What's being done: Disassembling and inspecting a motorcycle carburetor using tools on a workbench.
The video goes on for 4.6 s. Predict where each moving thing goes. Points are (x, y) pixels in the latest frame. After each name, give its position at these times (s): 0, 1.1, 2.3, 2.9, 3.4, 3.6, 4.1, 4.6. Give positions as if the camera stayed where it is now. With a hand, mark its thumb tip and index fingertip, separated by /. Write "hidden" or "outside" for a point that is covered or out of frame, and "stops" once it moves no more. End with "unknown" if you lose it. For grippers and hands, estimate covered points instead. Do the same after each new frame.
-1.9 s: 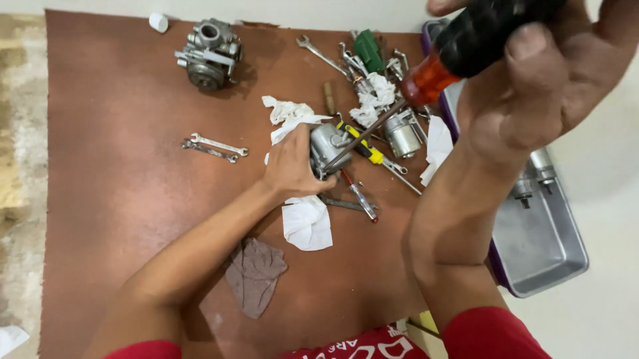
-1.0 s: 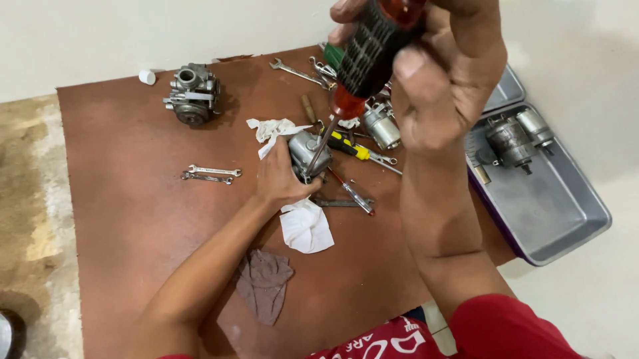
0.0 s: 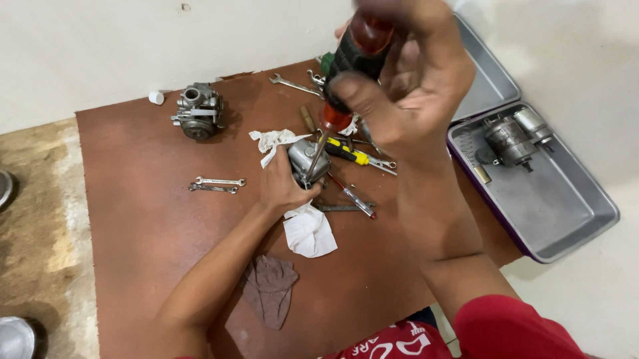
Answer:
large red and black screwdriver: (336, 116) (359, 94) (338, 90) (335, 91) (355, 81) (351, 78) (361, 70) (282, 111)
right hand: (332, 87)/(377, 8) (357, 108)/(355, 66) (317, 134)/(316, 127) (323, 135)/(312, 130) (324, 132)/(316, 132) (330, 131)/(308, 126) (336, 127)/(320, 122) (320, 156)/(317, 151)

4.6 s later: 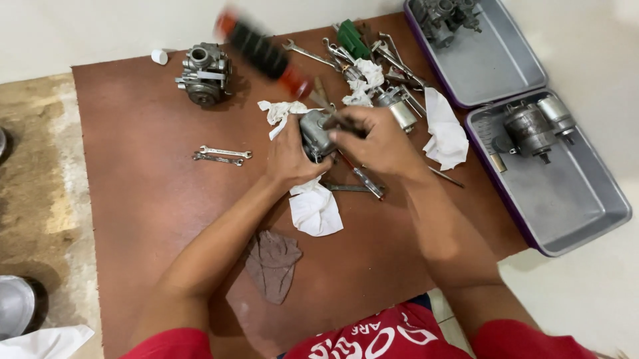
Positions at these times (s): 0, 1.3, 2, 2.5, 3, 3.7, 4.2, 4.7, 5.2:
grey metal carburetor body: (313, 145) (303, 138) (305, 146) (303, 148) stops
silver carburetor float bowl: (318, 130) (304, 123) (296, 128) (295, 130) (294, 130) (294, 131) (294, 130) (293, 129) (289, 135)
large red and black screwdriver: (296, 83) (309, 180) (291, 247) (292, 216) (267, 240) (255, 246) (273, 234) (285, 218) (307, 128)
left hand: (331, 157)/(306, 123) (326, 141)/(293, 117) (305, 146)/(290, 121) (302, 150)/(294, 123) (301, 149)/(292, 126) (300, 151)/(293, 127) (300, 150)/(291, 126) (300, 149)/(291, 123) (299, 150)/(289, 129)
right hand: (333, 134)/(330, 129) (372, 175)/(363, 163) (347, 248)/(344, 242) (347, 229)/(340, 220) (319, 247)/(317, 237) (303, 253)/(302, 248) (328, 233)/(320, 228) (324, 217)/(317, 214) (342, 162)/(344, 156)

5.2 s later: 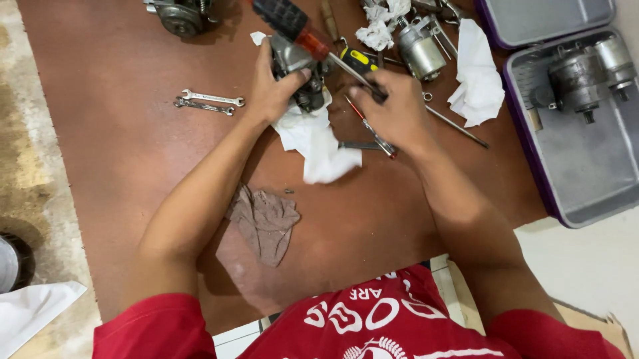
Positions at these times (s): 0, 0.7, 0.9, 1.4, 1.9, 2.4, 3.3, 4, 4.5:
large red and black screwdriver: (315, 45) (360, 123) (377, 109) (376, 102) (339, 46) (300, 14) stops
white paper tissue: (327, 158) (327, 158) (327, 158) (327, 158) (327, 158) (327, 158) (329, 78) (314, 145) (314, 145)
small metal screw: hidden hidden hidden hidden hidden hidden (325, 158) (346, 153) (365, 148)
right hand: (356, 93)/(358, 86) (403, 154)/(404, 150) (420, 156)/(419, 149) (421, 141)/(423, 134) (380, 109)/(372, 93) (335, 90)/(315, 70) (343, 119)/(360, 71) (323, 163)/(324, 156) (362, 141)/(361, 128)

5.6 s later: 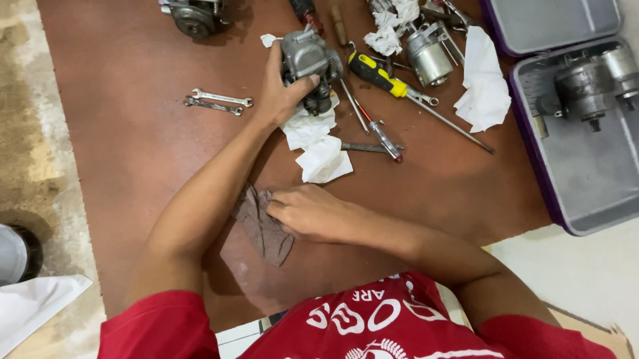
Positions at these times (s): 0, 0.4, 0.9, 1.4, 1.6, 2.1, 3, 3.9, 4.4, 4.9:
grey metal carburetor body: (312, 77) (313, 77) (312, 86) (312, 84) (306, 87) (301, 90) (312, 83) (315, 78) (321, 77) (327, 88)
silver carburetor float bowl: (305, 53) (307, 56) (316, 64) (319, 59) (313, 62) (314, 62) (316, 61) (320, 58) (390, 4) (396, 61)
small metal screw: (301, 199) (278, 214) (272, 216) stops
left hand: (313, 82)/(302, 41) (315, 90)/(303, 40) (320, 103)/(314, 44) (324, 107)/(312, 41) (322, 107)/(311, 40) (319, 112)/(312, 59) (332, 127)/(310, 35) (324, 116)/(295, 18) (331, 120)/(300, 17) (336, 132)/(329, 49)
right hand: (289, 220)/(278, 208) (292, 216)/(282, 205) (328, 87)/(317, 37) (331, 84)/(321, 36) (323, 105)/(300, 64) (313, 100)/(299, 89) (305, 117)/(320, 105) (337, 94)/(307, 24) (412, 24)/outside (427, 57)/(412, 30)

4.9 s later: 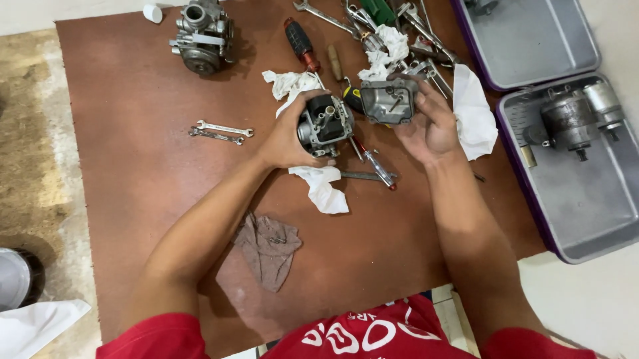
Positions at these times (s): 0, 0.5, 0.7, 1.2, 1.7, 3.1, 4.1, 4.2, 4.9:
silver carburetor float bowl: (387, 101) (395, 123) (386, 144) (382, 149) stops
thin brass pin: hidden hidden hidden hidden hidden hidden (444, 61) (430, 68) (326, 112)
right hand: (415, 97)/(401, 75) (397, 138)/(397, 104) (381, 162)/(385, 126) (381, 167)/(380, 133) (474, 78)/(473, 66) (506, 43)/(504, 35) (456, 57)/(452, 47) (442, 63)/(437, 53) (332, 109)/(330, 105)

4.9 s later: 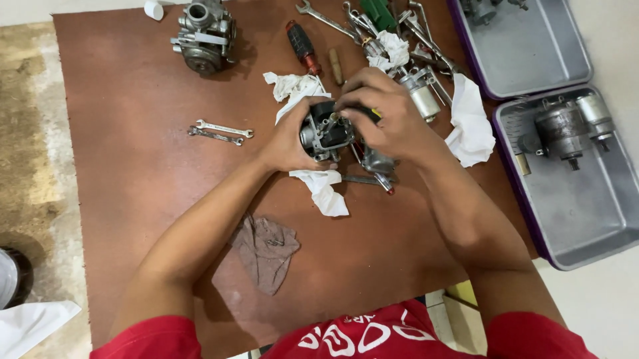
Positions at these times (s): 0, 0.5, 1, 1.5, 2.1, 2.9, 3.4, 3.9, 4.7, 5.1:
grey metal carburetor body: (326, 132) (324, 132) (323, 133) (324, 134) (324, 135) (333, 137) (341, 148) (342, 150) (341, 149) (337, 142)
thin brass pin: (334, 115) hidden hidden hidden hidden (364, 95) (368, 126) (369, 137) (461, 80) (493, 61)
left hand: (334, 166)/(330, 100) (333, 167)/(330, 101) (333, 166)/(329, 101) (336, 165)/(329, 104) (335, 165)/(328, 104) (336, 167)/(339, 112) (347, 173)/(347, 121) (343, 176)/(347, 124) (345, 176)/(346, 123) (339, 171)/(338, 116)
right hand: (341, 112)/(339, 108) (332, 116)/(330, 116) (334, 123)/(333, 117) (328, 121)/(339, 115) (329, 121)/(336, 119) (375, 99)/(372, 86) (380, 126)/(376, 119) (379, 138)/(378, 133) (399, 125)/(395, 119) (510, 59)/(504, 56)

